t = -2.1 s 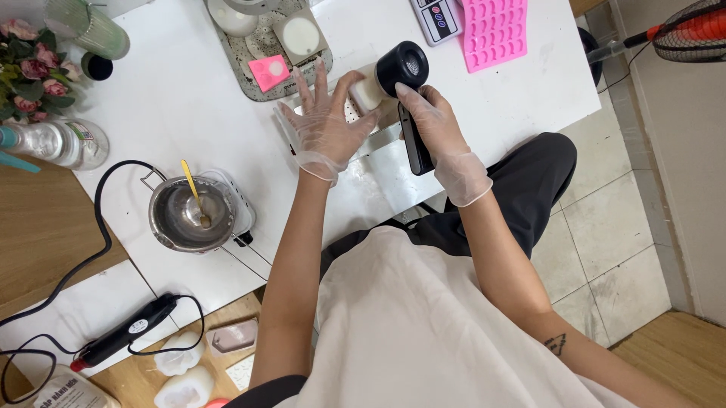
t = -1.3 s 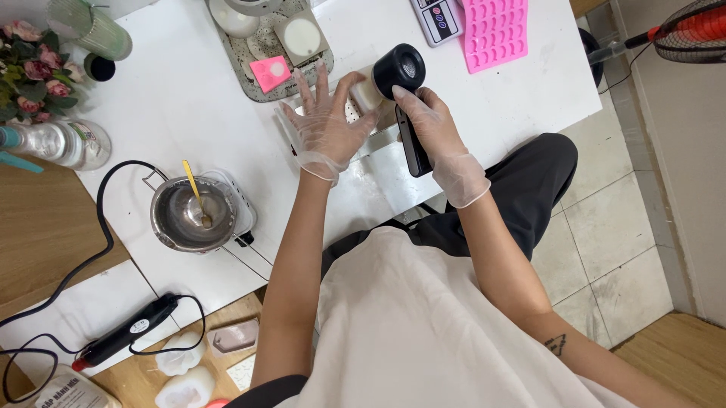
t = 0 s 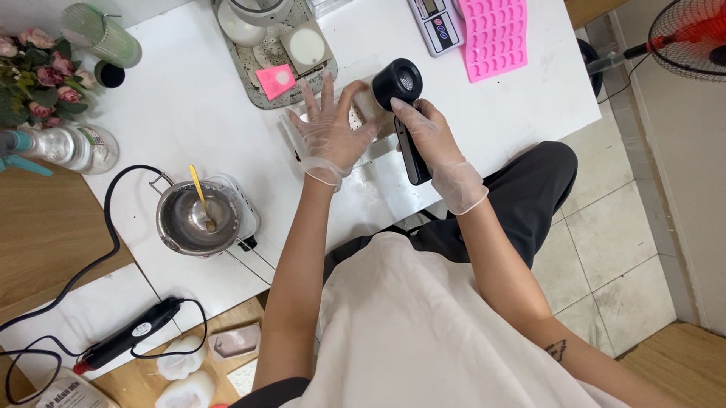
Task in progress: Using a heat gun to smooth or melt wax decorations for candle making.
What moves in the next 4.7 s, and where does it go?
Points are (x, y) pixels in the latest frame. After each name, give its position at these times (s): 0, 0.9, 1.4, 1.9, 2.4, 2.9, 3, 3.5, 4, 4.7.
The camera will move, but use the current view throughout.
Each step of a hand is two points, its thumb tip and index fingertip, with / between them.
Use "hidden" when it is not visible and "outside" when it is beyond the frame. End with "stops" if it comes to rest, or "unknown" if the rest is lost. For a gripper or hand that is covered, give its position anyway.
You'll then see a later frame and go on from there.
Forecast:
right hand: (398, 104)/(396, 112) (398, 105)/(397, 110) (393, 103)/(400, 114) (394, 105)/(402, 116) (395, 103)/(402, 116) (401, 100)/(407, 114) (402, 98)/(409, 111) (401, 89)/(408, 102) (389, 102)/(395, 116) (380, 104)/(388, 116)

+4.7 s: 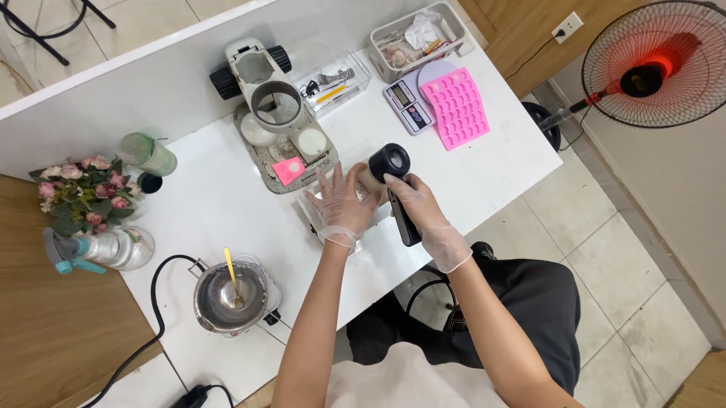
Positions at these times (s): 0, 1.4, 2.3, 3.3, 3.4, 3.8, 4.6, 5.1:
black handheld mini fan: (396, 187) (429, 187) (406, 175) (393, 163) (395, 165) (390, 181) (376, 169) (389, 164)
left hand: (384, 188)/(364, 166) (395, 187)/(375, 166) (394, 185)/(374, 163) (380, 189)/(358, 164) (380, 190)/(355, 164) (370, 199)/(340, 176) (365, 186)/(333, 163) (382, 179)/(350, 163)
right hand: (384, 179)/(392, 187) (420, 174)/(422, 185) (395, 166)/(402, 173) (375, 165)/(385, 161) (379, 175)/(387, 164) (378, 200)/(379, 178) (365, 185)/(371, 166) (373, 178)/(381, 165)

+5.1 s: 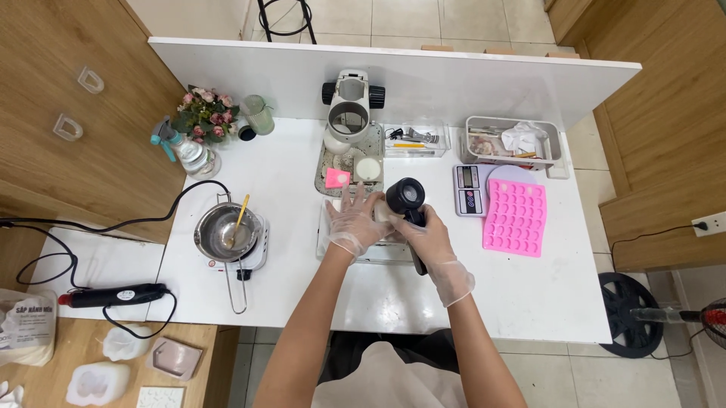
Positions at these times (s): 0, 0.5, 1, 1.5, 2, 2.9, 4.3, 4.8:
left hand: (394, 222)/(382, 198) (390, 222)/(384, 196) (384, 231)/(380, 194) (385, 235)/(379, 194) (389, 233)/(382, 193) (383, 232)/(379, 193) (394, 225)/(384, 190) (395, 227)/(387, 189)
right hand: (389, 216)/(407, 216) (388, 218)/(407, 219) (384, 226)/(402, 222) (384, 230)/(403, 223) (382, 231)/(403, 222) (381, 226)/(401, 220) (386, 226)/(405, 220) (387, 228)/(407, 222)

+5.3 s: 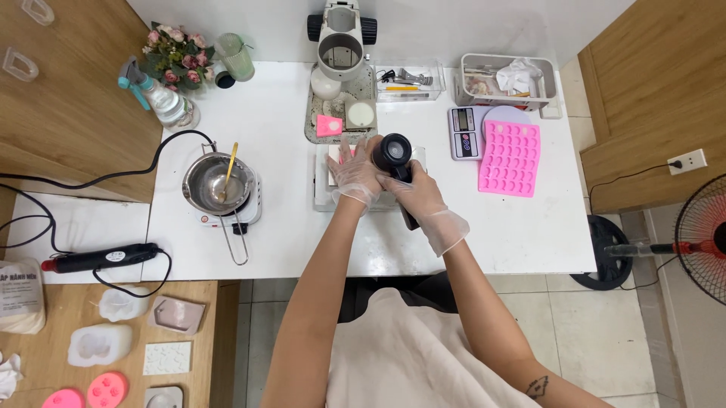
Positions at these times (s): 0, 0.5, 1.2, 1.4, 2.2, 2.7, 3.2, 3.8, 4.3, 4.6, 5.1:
black handheld mini fan: (398, 172) (406, 173) (518, 147) (493, 162) (483, 185) (506, 177) (527, 171) (537, 150) (470, 172) (465, 177) (474, 178)
left hand: (382, 180)/(376, 138) (385, 174)/(380, 138) (391, 137)/(385, 121) (395, 128)/(412, 136) (396, 173)/(408, 162) (380, 184)/(394, 173) (376, 191)/(388, 180) (377, 195)/(385, 184) (386, 210)/(388, 201) (412, 229)/(409, 220) (466, 254)/(455, 229)
right hand: (381, 176)/(401, 172) (387, 170)/(408, 163) (444, 149)/(424, 149) (446, 155)/(423, 175) (429, 215)/(421, 200) (440, 219)/(434, 200) (449, 217)/(443, 198) (459, 201)/(449, 195) (428, 208)/(448, 197) (426, 213)/(447, 202) (464, 173)/(476, 172)

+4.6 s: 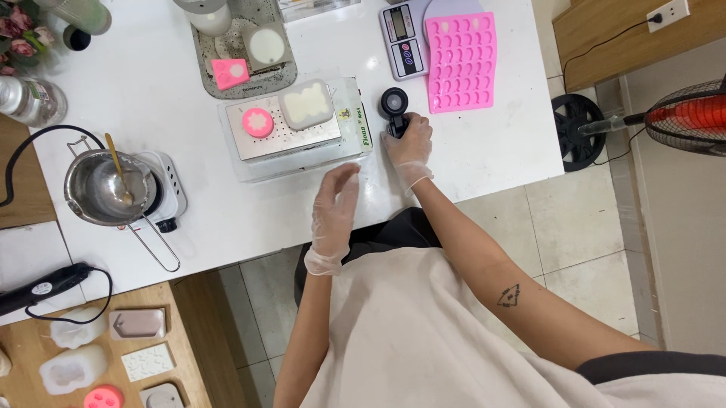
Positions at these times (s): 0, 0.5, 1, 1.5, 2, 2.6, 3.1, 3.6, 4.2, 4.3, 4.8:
left hand: (358, 175)/(355, 162) (425, 187)/(409, 162) (389, 142)/(379, 142) (375, 122)/(379, 147) (349, 119)/(361, 139) (360, 136)/(366, 143) (342, 132)/(351, 141) (334, 119)/(340, 118) (343, 120)/(354, 104) (350, 121)/(361, 104) (354, 122)/(366, 92)
right hand: (384, 135)/(406, 117) (419, 80)/(434, 75) (386, 104)/(392, 91) (362, 134)/(358, 110) (361, 174)/(344, 121) (407, 160)/(381, 151) (393, 165)/(360, 143) (410, 152)/(368, 117) (396, 153)/(365, 131) (387, 147)/(374, 151) (392, 133)/(378, 139)

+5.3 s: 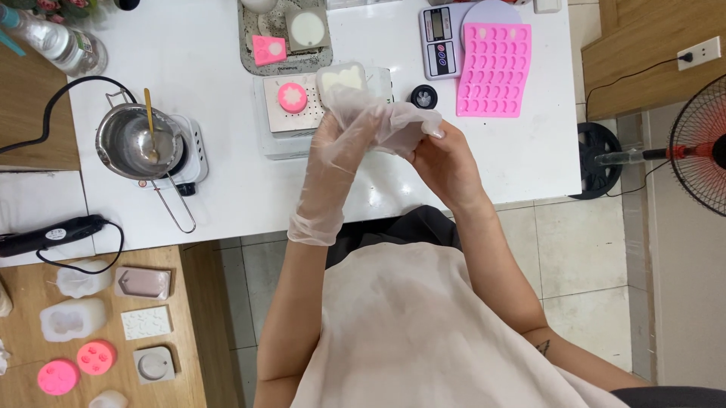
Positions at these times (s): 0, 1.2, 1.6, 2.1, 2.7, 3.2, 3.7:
left hand: (380, 108)/(372, 107) (406, 133)/(403, 130) (406, 131)/(405, 128) (408, 140)/(392, 132) (401, 145)/(401, 144) (413, 149)/(409, 140) (391, 154)/(391, 147)
right hand: (434, 130)/(403, 123) (424, 141)/(402, 138) (429, 137)/(407, 134) (422, 135)/(405, 135) (422, 133)/(411, 143) (417, 137)/(411, 138) (407, 145)/(402, 137)

